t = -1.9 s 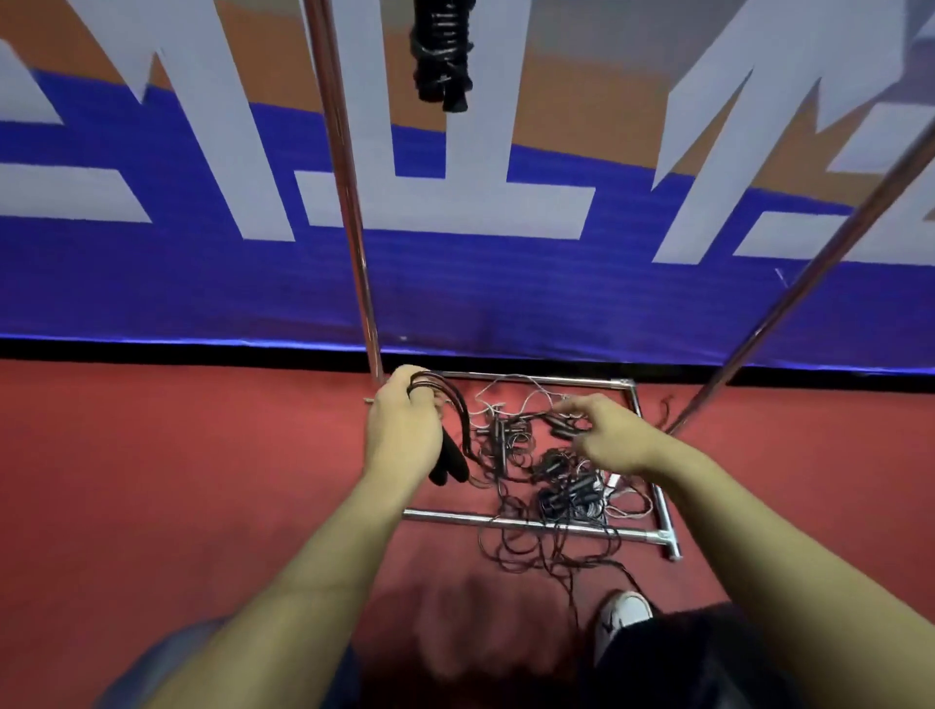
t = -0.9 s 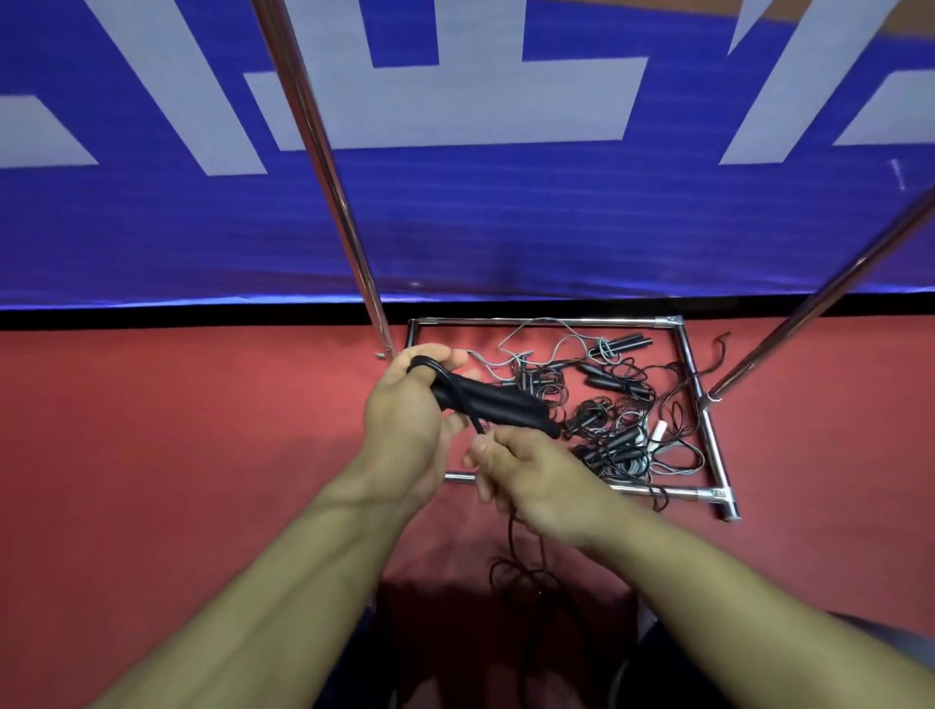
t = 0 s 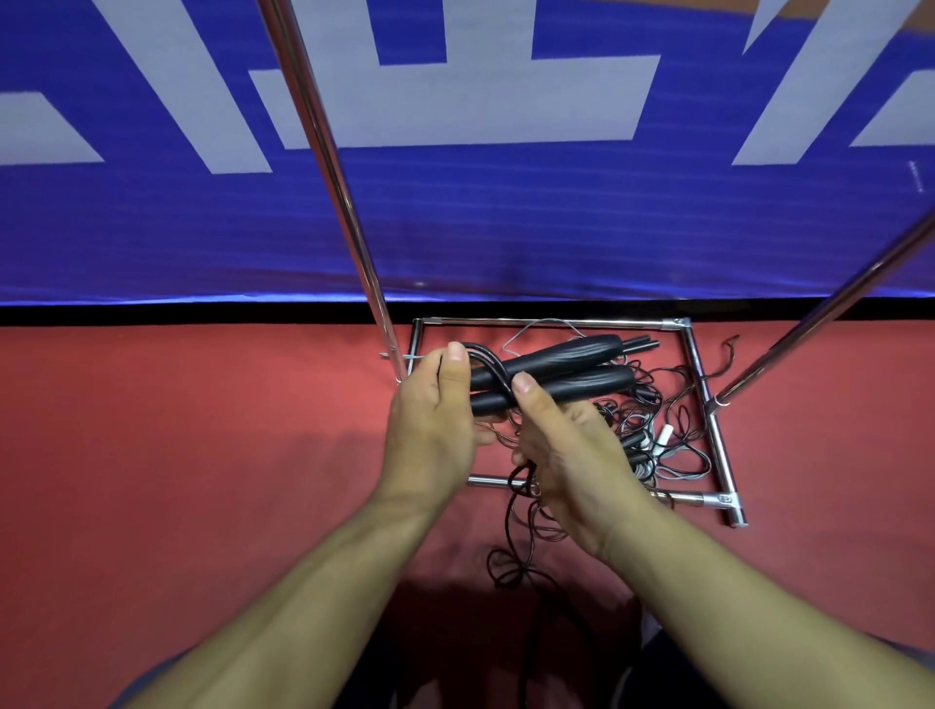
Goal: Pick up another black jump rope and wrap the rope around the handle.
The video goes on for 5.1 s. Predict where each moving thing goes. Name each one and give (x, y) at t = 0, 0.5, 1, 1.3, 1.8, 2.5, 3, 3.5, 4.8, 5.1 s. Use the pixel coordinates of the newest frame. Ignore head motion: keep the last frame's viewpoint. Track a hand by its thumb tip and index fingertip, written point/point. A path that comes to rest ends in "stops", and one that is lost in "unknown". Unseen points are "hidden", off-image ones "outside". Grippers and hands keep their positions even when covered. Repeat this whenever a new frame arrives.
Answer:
black jump rope with thick handles: (544, 376) (527, 391) (529, 465) (507, 451) (486, 399) (459, 382) (472, 398) (485, 434) (451, 386) (414, 366)
left hand: (453, 341)/(485, 364) (429, 327)/(457, 382) (487, 382)/(466, 432) (466, 358)/(483, 371) (421, 332)/(439, 353) (373, 328)/(403, 345) (386, 323)/(415, 339) (411, 330)/(439, 351) (359, 325)/(387, 335) (318, 325)/(350, 332)
right hand: (516, 374)/(550, 446) (496, 451)/(481, 447) (532, 388)/(544, 365) (539, 409)/(532, 406) (466, 482)/(477, 467) (476, 466)/(445, 455) (477, 471)/(466, 485) (510, 484)/(507, 471) (498, 433)/(498, 458) (477, 456)/(450, 463)

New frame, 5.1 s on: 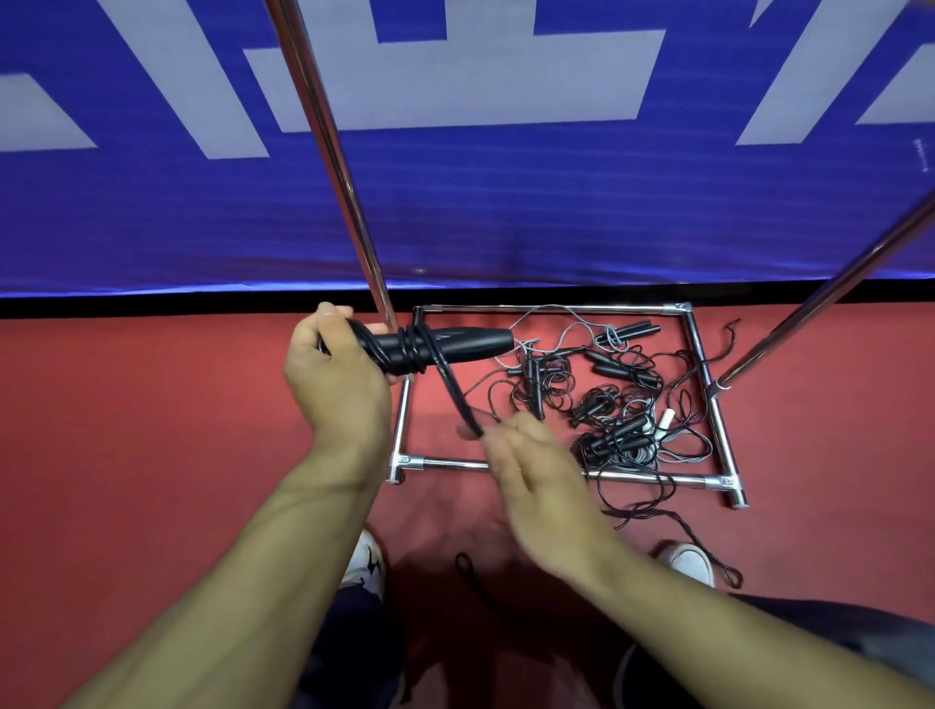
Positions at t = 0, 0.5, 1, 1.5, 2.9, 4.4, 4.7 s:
black jump rope with thick handles: (421, 348) (485, 434) (458, 383) (449, 365) (429, 357) (455, 395) (446, 367)
left hand: (324, 307)/(356, 314) (438, 316)/(461, 343) (379, 303)/(404, 319) (359, 299)/(386, 312) (333, 301)/(365, 308) (387, 304)/(400, 315) (348, 296)/(362, 303)
right hand: (485, 436)/(458, 444) (541, 407)/(524, 398) (474, 478)/(460, 458) (502, 426)/(484, 443) (468, 494)/(460, 490) (541, 391)/(539, 388) (468, 468)/(465, 457)

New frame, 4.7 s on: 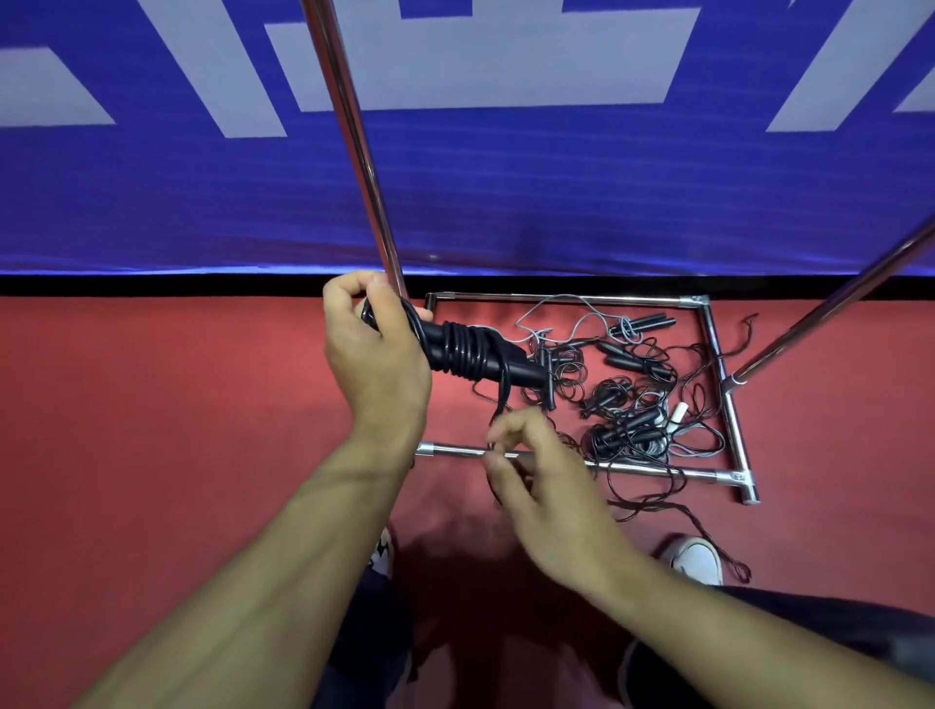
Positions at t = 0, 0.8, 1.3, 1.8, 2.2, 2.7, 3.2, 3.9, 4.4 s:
black jump rope with thick handles: (467, 351) (488, 356) (477, 353) (462, 344) (489, 398) (471, 378) (479, 366) (468, 355) (469, 356)
left hand: (371, 277)/(385, 283) (392, 284)/(408, 290) (380, 289)/(394, 290) (368, 289)/(381, 285) (441, 299)/(452, 305) (398, 285)/(411, 292) (391, 281)/(401, 288) (370, 289)/(383, 287) (368, 289)/(380, 286)
right hand: (487, 453)/(485, 441) (523, 437)/(499, 422) (512, 409)/(480, 440) (490, 455)/(446, 461) (536, 428)/(518, 414) (540, 406)/(530, 389) (484, 432)/(471, 460) (524, 415)/(500, 403) (501, 411)/(484, 425)

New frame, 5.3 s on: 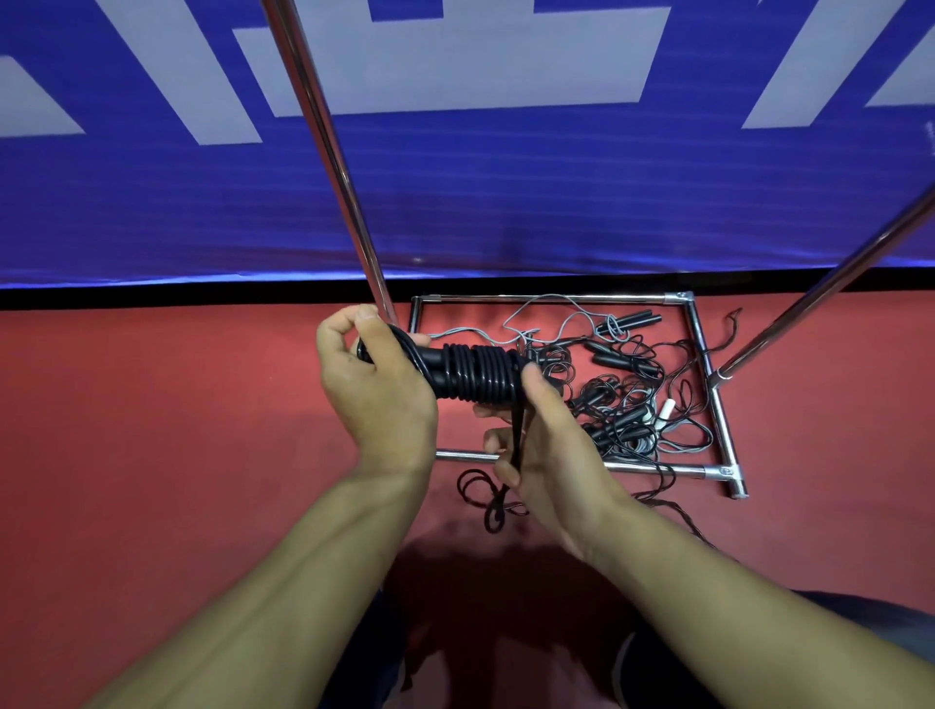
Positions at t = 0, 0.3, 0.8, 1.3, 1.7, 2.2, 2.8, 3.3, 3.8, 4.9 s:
black jump rope with thick handles: (467, 371) (490, 388) (497, 377) (491, 375) (497, 373) (493, 411) (489, 416) (470, 369) (474, 376) (493, 373)
left hand: (362, 311)/(375, 309) (395, 316)/(412, 325) (416, 311)/(442, 366) (429, 294)/(438, 322) (408, 308)/(446, 313) (431, 324)/(465, 330) (433, 330)/(464, 348) (384, 317)/(422, 313) (393, 310)/(427, 305) (398, 323)/(434, 309)
right hand: (510, 360)/(478, 382) (517, 378)/(465, 395) (509, 373)/(479, 410) (499, 380)/(466, 395) (485, 401)/(481, 429) (527, 439)/(503, 429) (555, 375)/(571, 371) (482, 422)/(499, 419) (468, 438)/(448, 479) (502, 383)/(492, 435)

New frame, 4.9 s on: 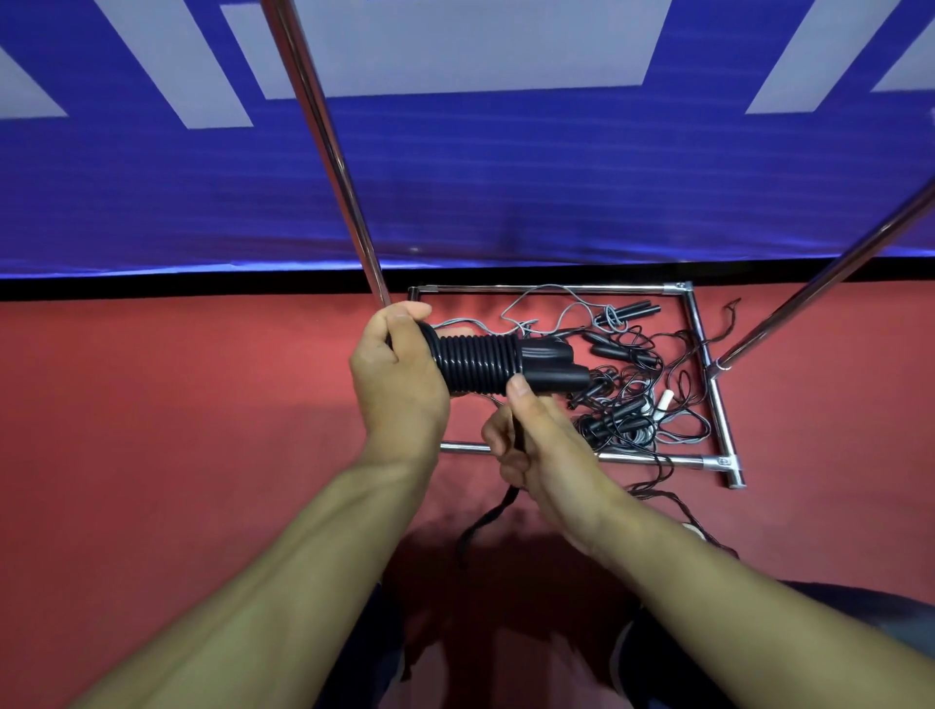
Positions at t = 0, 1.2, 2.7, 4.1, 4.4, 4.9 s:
black jump rope with thick handles: (494, 364) (408, 309) (496, 387) (439, 339) (448, 343) (471, 346)
left hand: (396, 313)/(433, 298) (310, 308)/(330, 284) (418, 305)/(442, 310) (340, 305)/(371, 294) (353, 305)/(380, 294) (366, 300)/(396, 292)
right hand: (504, 375)/(493, 427) (466, 454)/(498, 474) (560, 368)/(533, 380) (520, 396)/(499, 418) (488, 421)/(501, 462) (514, 419)/(491, 424)

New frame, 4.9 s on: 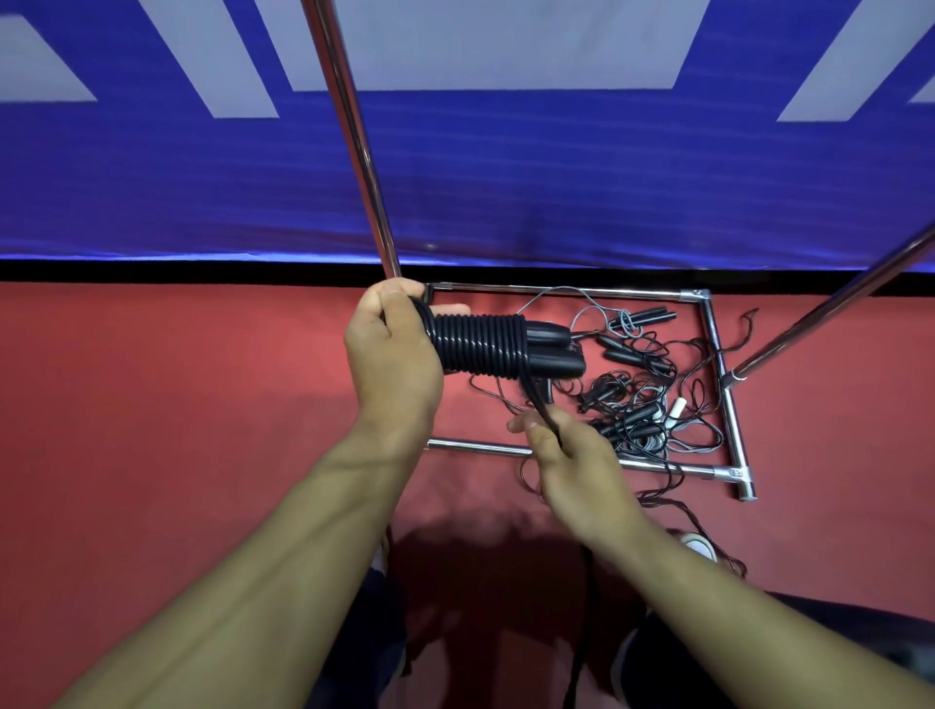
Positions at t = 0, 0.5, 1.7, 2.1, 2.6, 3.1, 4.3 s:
black jump rope with thick handles: (492, 345) (482, 349) (477, 359) (470, 353) (483, 353) (486, 365) (500, 360)
left hand: (391, 295)/(421, 288) (395, 301)/(419, 290) (386, 285)/(424, 280) (372, 294)/(406, 294) (387, 295)/(425, 297) (392, 299)/(425, 302) (401, 305)/(437, 297)
right hand: (532, 420)/(509, 425) (524, 428)/(520, 428) (529, 440)/(546, 429) (529, 420)/(501, 434) (530, 409)/(501, 417) (506, 427)/(519, 464) (564, 364)/(511, 429)

